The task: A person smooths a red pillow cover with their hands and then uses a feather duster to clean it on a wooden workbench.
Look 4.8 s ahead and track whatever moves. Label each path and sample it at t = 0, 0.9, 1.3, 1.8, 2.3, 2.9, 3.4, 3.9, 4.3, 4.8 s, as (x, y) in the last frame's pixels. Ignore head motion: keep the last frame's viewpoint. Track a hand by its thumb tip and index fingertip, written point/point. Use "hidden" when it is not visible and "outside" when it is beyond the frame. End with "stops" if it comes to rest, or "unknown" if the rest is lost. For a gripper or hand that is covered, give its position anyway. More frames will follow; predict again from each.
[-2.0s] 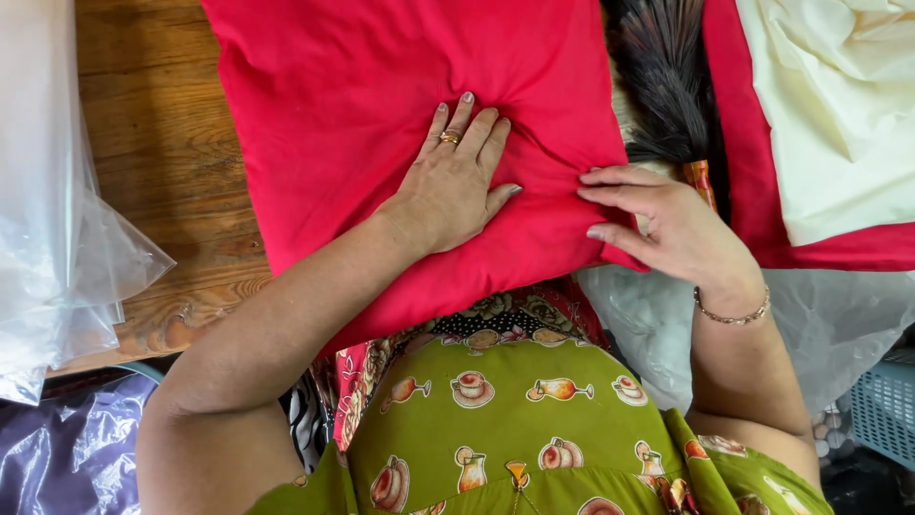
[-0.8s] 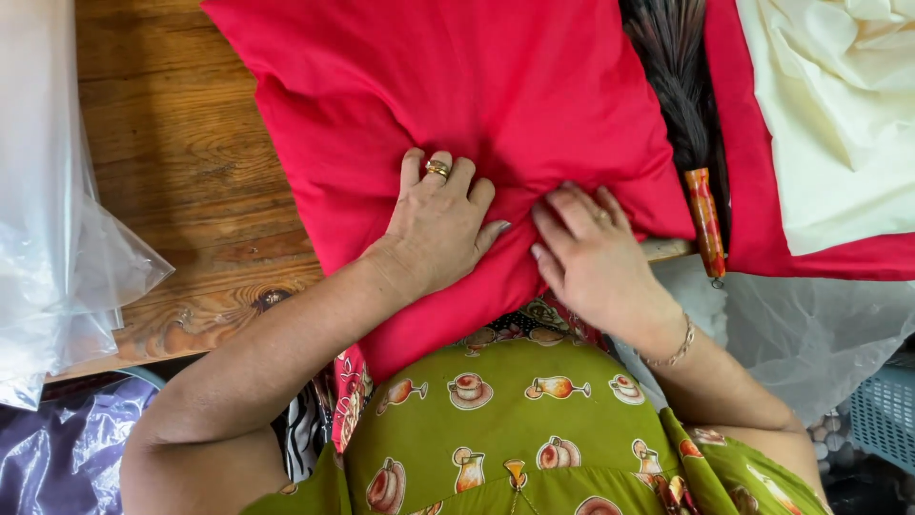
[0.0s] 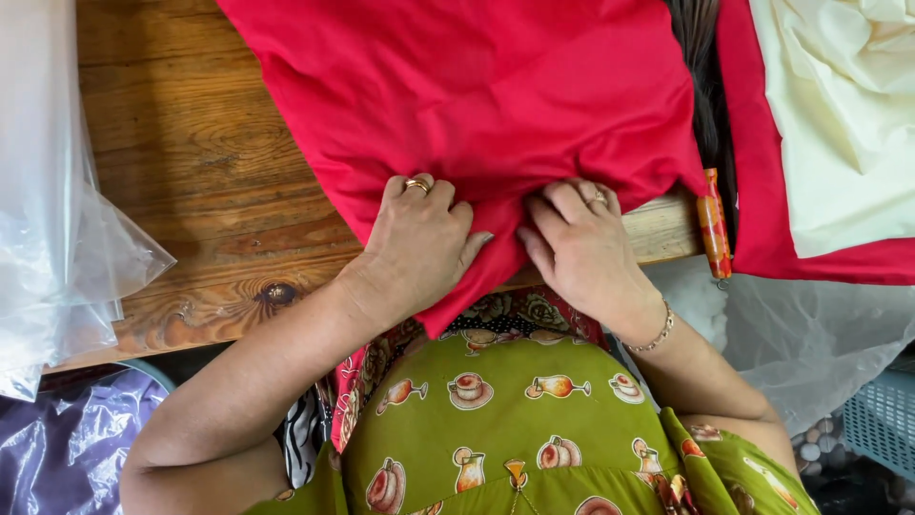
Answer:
red pillow: (465, 107) (442, 112) (436, 111) (451, 164) (444, 160) (439, 154) stops
black feather duster with orange handle: (706, 126) (706, 126) (706, 126) (706, 126) (706, 126) (706, 126) (706, 126) (673, 48) (705, 55) (678, 66)
left hand: (485, 241)/(456, 223) (474, 226)/(469, 178) (489, 221)/(464, 182) (463, 208)/(445, 139) (467, 83)/(445, 22) (441, 52)/outside (436, 63)/(411, 11) (434, 69)/outside (421, 37)/outside (422, 36)/outside
right hand: (521, 231)/(528, 202) (554, 196)/(576, 185) (552, 195)/(551, 170) (536, 208)/(527, 180) (524, 43)/(531, 7) (453, 99)/(438, 28) (460, 81)/(465, 9) (634, 86)/(659, 85) (708, 95)/(725, 42) (694, 117)/(696, 75)

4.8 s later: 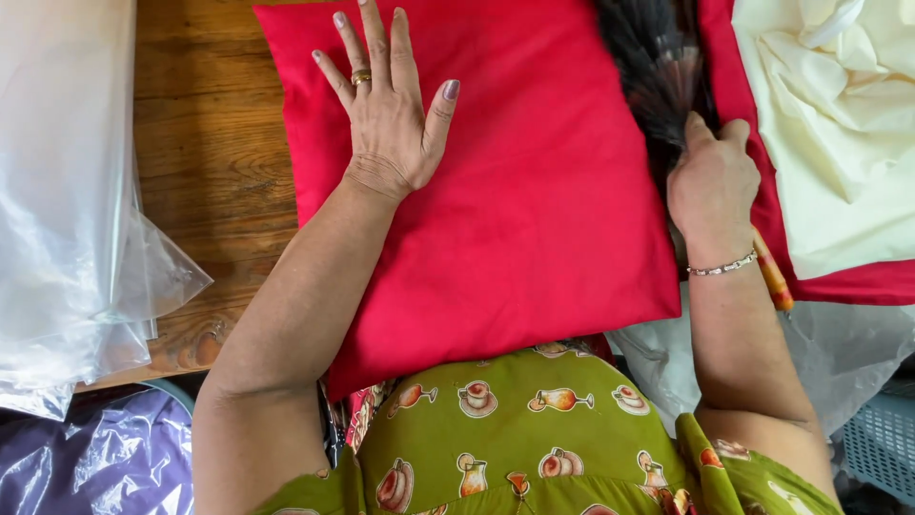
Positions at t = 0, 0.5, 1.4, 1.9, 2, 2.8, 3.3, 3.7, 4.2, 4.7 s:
red pillow: (475, 177) (475, 177) (464, 174) (491, 169) (510, 159) (518, 155) (499, 159) (499, 155) (493, 161) (506, 167)
black feather duster with orange handle: (678, 107) (579, 112) (495, 135) (566, 85) (571, 87) (573, 65) (540, 112) (688, 122) (621, 147) (522, 215)
left hand: (453, 80)/(395, 10) (463, 107)/(387, 5) (499, 163)/(459, 38) (532, 168)/(486, 93) (529, 156)/(492, 87) (539, 237)/(524, 160) (476, 167)/(431, 142) (466, 162)/(417, 88) (479, 173)/(428, 108) (503, 240)/(457, 112)
right hand: (694, 152)/(693, 115) (627, 132)/(599, 97) (516, 135)/(489, 133) (606, 102)/(591, 70) (609, 108)/(594, 76) (614, 75)/(589, 41) (589, 129)/(561, 101) (706, 168)/(703, 140) (654, 191)/(647, 150) (574, 259)/(557, 224)

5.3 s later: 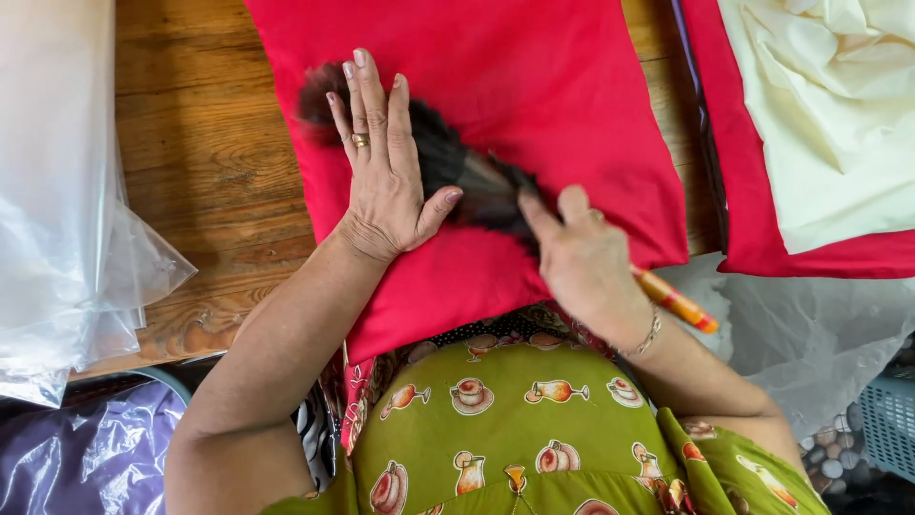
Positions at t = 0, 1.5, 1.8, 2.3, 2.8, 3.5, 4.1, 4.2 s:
red pillow: (472, 143) (447, 172) (446, 171) (398, 126) (400, 138) (394, 135) (426, 128) (422, 129)
black feather duster with orange handle: (500, 193) (554, 138) (603, 107) (583, 109) (602, 91) (588, 115) (509, 149) (521, 137)
left hand: (458, 194)/(399, 79) (499, 199)/(421, 127) (475, 197)/(445, 101) (451, 142)/(381, 86) (487, 212)/(422, 126) (437, 131)/(343, 79) (473, 192)/(410, 105) (469, 191)/(401, 117)
right hand: (552, 234)/(526, 195) (615, 185)/(587, 135) (639, 156)/(629, 110) (616, 160)/(609, 118) (628, 124)/(620, 89) (627, 163)/(615, 113) (565, 184)/(540, 139) (571, 156)/(549, 119)

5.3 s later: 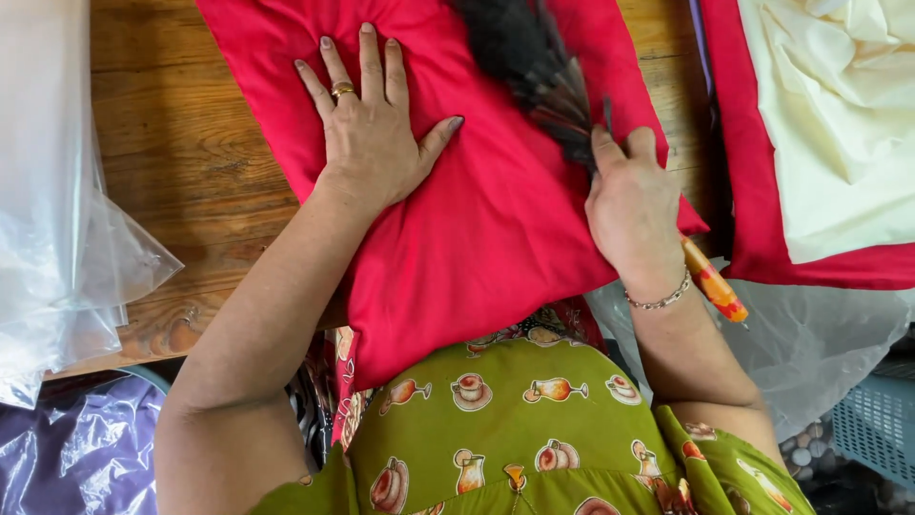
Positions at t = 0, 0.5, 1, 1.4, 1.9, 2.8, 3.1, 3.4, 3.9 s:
red pillow: (457, 154) (464, 156) (482, 150) (464, 137) (463, 134) (455, 153) (455, 153) (435, 150) (459, 156)
black feather duster with orange handle: (572, 117) (550, 139) (568, 131) (558, 137) (649, 99) (590, 120) (647, 123) (678, 103) (637, 134)
left hand: (462, 119)/(391, 38) (455, 143)/(404, 73) (449, 157)/(444, 125) (457, 112)/(377, 30) (472, 133)/(422, 35) (487, 219)/(414, 151) (478, 209)/(467, 126) (430, 147)/(421, 152) (418, 122)/(405, 69)
right hand: (603, 170)/(597, 127) (598, 186)/(585, 144) (593, 192)/(588, 149) (586, 205)/(583, 156) (660, 146)/(666, 96) (621, 177)/(617, 138) (661, 182)/(660, 141) (684, 155)/(695, 107) (682, 201)/(666, 142)

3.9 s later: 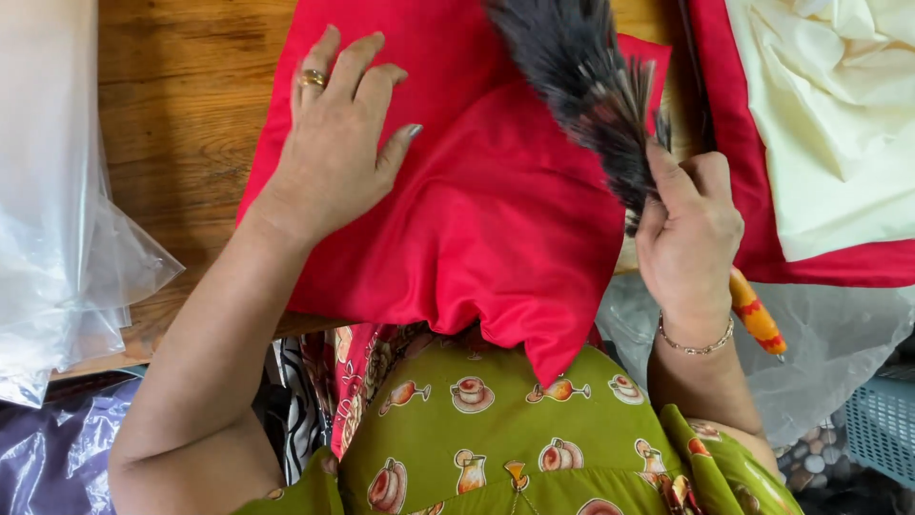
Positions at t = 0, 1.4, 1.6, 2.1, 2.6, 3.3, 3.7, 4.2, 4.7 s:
red pillow: (450, 160) (447, 148) (443, 143) (445, 145) (444, 147) (441, 147) (443, 145) (445, 149) (454, 177)
black feather duster with orange handle: (625, 136) (464, 167) (607, 99) (532, 163) (519, 194) (566, 143) (500, 143) (611, 96) (581, 114)
left hand: (410, 128)/(396, 78) (447, 176)/(426, 99) (462, 177)/(425, 103) (458, 175)/(420, 103) (453, 189)/(428, 100) (462, 184)/(420, 108) (469, 184)/(428, 121) (466, 190)/(423, 112) (435, 149)/(388, 62)
right hand: (672, 201)/(653, 144) (515, 191)/(483, 161) (642, 125)/(623, 87) (582, 219)/(563, 171) (572, 252)/(548, 196) (607, 186)/(591, 146) (560, 185)/(526, 135) (619, 123)/(617, 104) (635, 172)/(614, 108)

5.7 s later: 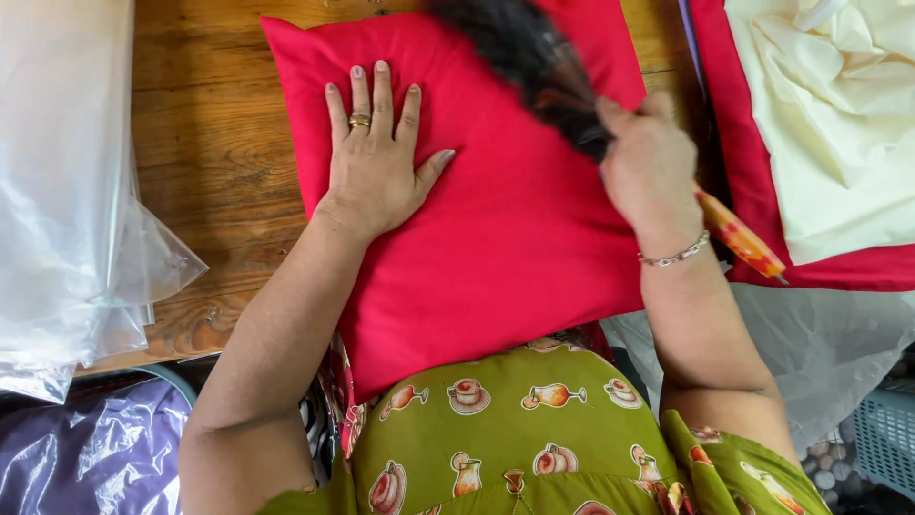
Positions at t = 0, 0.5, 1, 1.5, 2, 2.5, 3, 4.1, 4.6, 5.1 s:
red pillow: (479, 179) (485, 179) (480, 179) (468, 166) (483, 177) (441, 160) (448, 171) (405, 153) (406, 160) (376, 159)
black feather duster with orange handle: (579, 112) (504, 109) (606, 138) (651, 164) (657, 148) (646, 140) (646, 131) (543, 165) (661, 65) (674, 132)
left hand: (452, 152)/(414, 83) (472, 167)/(437, 120) (467, 155)/(429, 86) (457, 147)/(383, 93) (493, 176)/(466, 98) (432, 161)/(357, 135) (458, 148)/(402, 90) (443, 159)/(408, 123) (463, 185)/(416, 105) (420, 173)/(372, 120)
right hand: (619, 144)/(598, 100) (551, 115)/(523, 83) (645, 184)/(633, 133) (698, 202)/(674, 154) (683, 194)/(674, 151) (670, 189)/(664, 139) (667, 174)/(667, 120) (601, 214)/(565, 162) (627, 107)/(668, 61) (537, 105)/(499, 83)

